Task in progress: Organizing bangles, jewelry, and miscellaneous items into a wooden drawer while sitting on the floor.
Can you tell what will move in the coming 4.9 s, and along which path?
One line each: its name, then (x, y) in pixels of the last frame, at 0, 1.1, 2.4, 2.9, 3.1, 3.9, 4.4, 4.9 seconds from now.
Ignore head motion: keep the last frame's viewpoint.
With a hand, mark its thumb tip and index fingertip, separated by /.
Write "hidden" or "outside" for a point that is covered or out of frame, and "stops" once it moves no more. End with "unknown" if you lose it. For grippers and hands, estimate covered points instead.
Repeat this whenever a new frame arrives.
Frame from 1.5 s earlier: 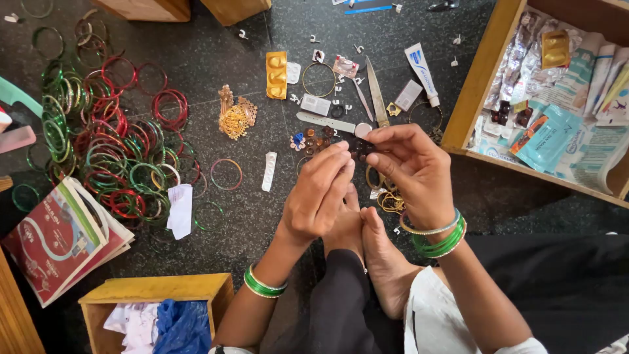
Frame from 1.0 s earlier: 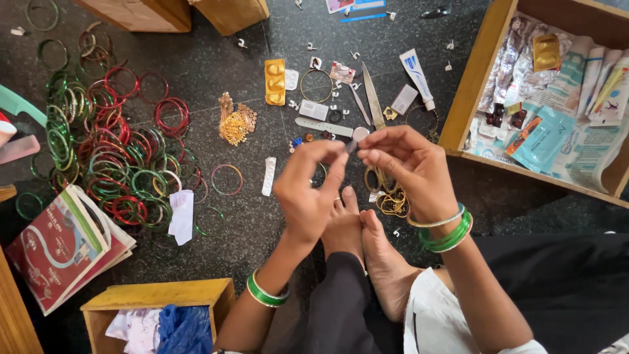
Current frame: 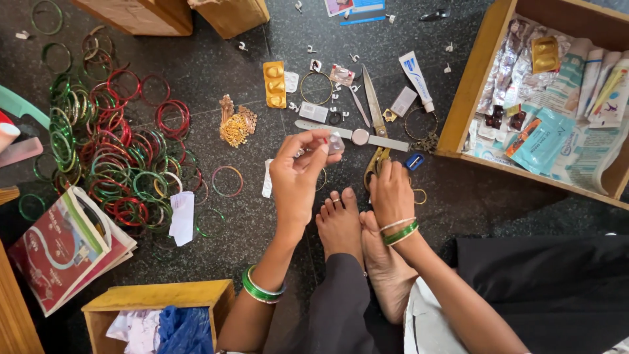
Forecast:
gold-handled scissors: (381, 133) (362, 183) (376, 162) (388, 132) (399, 118) stops
small pill blister piece: (334, 144) (333, 125) (334, 141) (357, 157) (389, 164) (552, 118) hidden hidden
left hand: (325, 146)/(328, 135) (323, 129)/(322, 121) (332, 145)/(332, 132) (353, 160)/(354, 152) (384, 170)/(390, 154) (405, 148)/(412, 130) (384, 168)/(405, 153) (287, 146)/(286, 132)
right hand: (373, 176)/(383, 168) (363, 234)/(375, 227) (372, 200)/(376, 206) (386, 175)/(392, 166) (399, 169)/(405, 154) (557, 127)/(556, 121) (433, 161)/(435, 151) (428, 162)/(429, 148)

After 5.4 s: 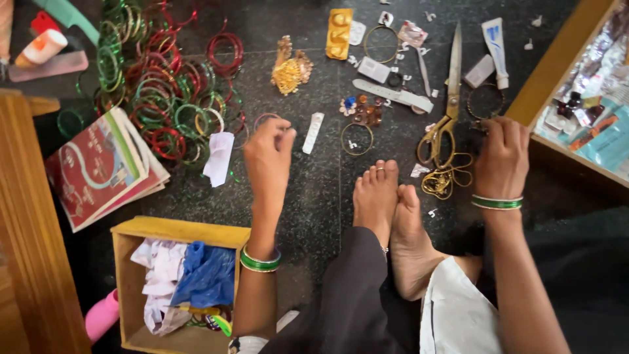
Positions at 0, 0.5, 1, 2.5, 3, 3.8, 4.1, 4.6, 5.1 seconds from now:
gold chain necklace: (444, 179) (444, 179) (444, 179) (452, 195) (496, 240) (450, 215) (409, 198) (387, 187) (368, 178)
gold beaded jewelry bunch: (288, 76) (288, 76) (288, 76) (288, 76) (288, 76) (288, 76) (288, 76) (288, 76) (287, 102)
thin metal bangle: (485, 101) (485, 101) (484, 113) hidden (376, 167) (376, 167) (376, 167) hidden hidden
blue pencil sharpener: (475, 163) (488, 168) stops
left hand: (291, 131)/(286, 126) (351, 160)/(353, 145) (369, 151)/(364, 148) (381, 158)/(380, 131) (448, 155)/(482, 190) (429, 155)/(475, 177) (416, 160)/(422, 188) (390, 185)/(399, 196) (293, 115)/(271, 93)
right hand: (491, 136)/(487, 127) (502, 135)/(505, 132) (468, 132)/(479, 122) (467, 212)/(466, 198) (518, 263)/(521, 247) (496, 244)/(507, 227) (460, 204)/(453, 185) (389, 164)/(349, 159) (375, 155)/(348, 137)

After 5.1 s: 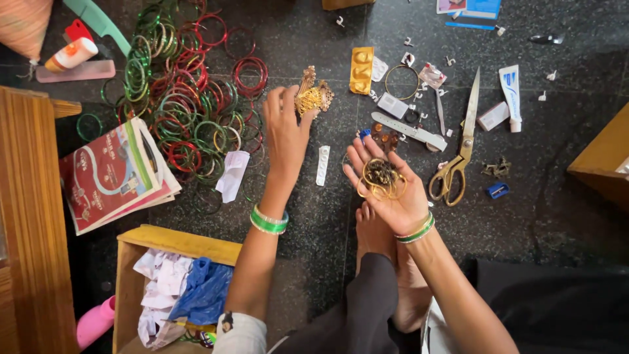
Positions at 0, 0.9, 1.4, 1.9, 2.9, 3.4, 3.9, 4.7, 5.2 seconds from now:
gold chain necklace: (382, 178) (441, 186) outside hidden hidden hidden hidden outside outside
gold beaded jewelry bunch: (309, 100) (425, 173) outside hidden hidden hidden hidden hidden hidden
wooden drawer with crumpled papers: (182, 295) (182, 295) (182, 295) (182, 295) (132, 315) (166, 268) (216, 186) (247, 134) (269, 113)
left hand: (314, 112)/(296, 88) (423, 170)/(427, 151) (570, 258)/(594, 239) (466, 232)/(473, 219) (225, 292)/(199, 282) (249, 268)/(235, 256) (276, 220)/(276, 212) (297, 206)/(298, 196) (27, 337)/(39, 309)
right hand: (391, 155)/(366, 136) (454, 153)/(426, 139) outside (401, 173)/(388, 173) unknown

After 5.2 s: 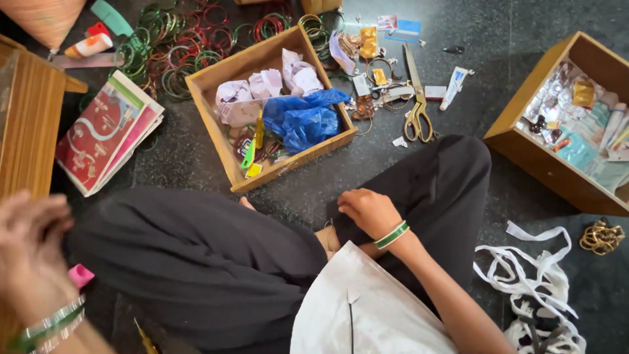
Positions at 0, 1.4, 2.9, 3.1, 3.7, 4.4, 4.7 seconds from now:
small blue and white box: hidden (378, 110) (385, 155) (414, 172) (626, 134) outside (623, 91)
left hand: (38, 217)/(54, 197) (357, 145)/(340, 106) (392, 174)/(392, 129) (420, 188)/(433, 148) (522, 199)/(544, 184) (527, 190)/(545, 181) (522, 192)/(540, 184)
right hand: (341, 209)/(344, 207) (388, 110)/(387, 98) (399, 150)/(386, 132) (430, 173)/(422, 152) (625, 135)/outside (617, 111)/outside (613, 101)/outside

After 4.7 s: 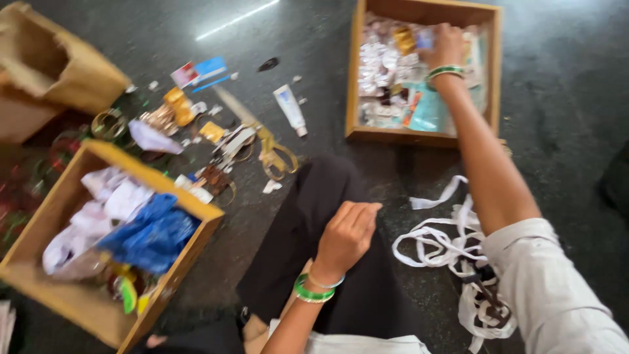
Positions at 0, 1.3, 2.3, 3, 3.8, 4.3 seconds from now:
gold-handled scissors: (259, 133) (263, 123) (212, 124) stops
wooden drawer with crumpled papers: (110, 244) (110, 248) (105, 259) stops
blue plastic bag: (149, 234) (149, 234) (149, 234) (149, 234) outside (182, 200)
small blue and white box: (424, 39) (386, 48) (386, 48) hidden hidden hidden
grey strap wristwatch: (236, 145) (236, 145) (159, 169) (29, 282) stops
left hand: (371, 217)/(378, 204) (166, 282)/(153, 283) (172, 289)/(154, 282) (181, 286)/(161, 287) outside (151, 242)/(140, 230)
right hand: (423, 51)/(440, 34) (291, 163)/(284, 139) (220, 165)/(207, 157) (243, 132)/(244, 125) (201, 162)/(201, 153) (216, 198)/(207, 181)

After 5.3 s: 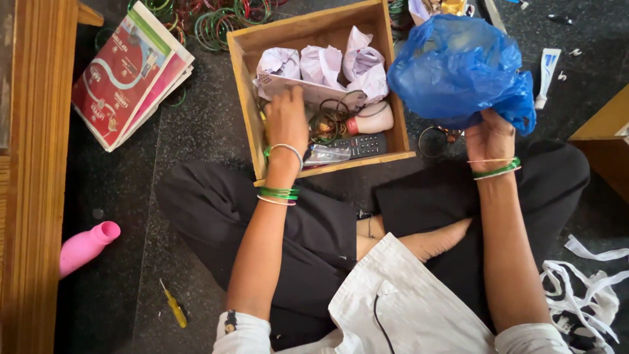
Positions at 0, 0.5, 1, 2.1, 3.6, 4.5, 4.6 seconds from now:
blue plastic bag: (460, 71) (459, 74) (440, 85) (443, 95) stops
tangled gold and dark jewelry: (327, 125) (330, 122) (333, 120) (349, 121) (393, 167) outside outside
left hand: (297, 108)/(299, 94) (339, 135)/(335, 125) (329, 125)/(324, 123) (309, 119)/(307, 120) (453, 140)/(538, 166) outside/(600, 229) (575, 200)/(551, 198)
right hand: (483, 103)/(492, 79) (479, 107)/(487, 83) (457, 112)/(466, 93) (347, 132)/(346, 121) (474, 183)/(455, 167) outside outside

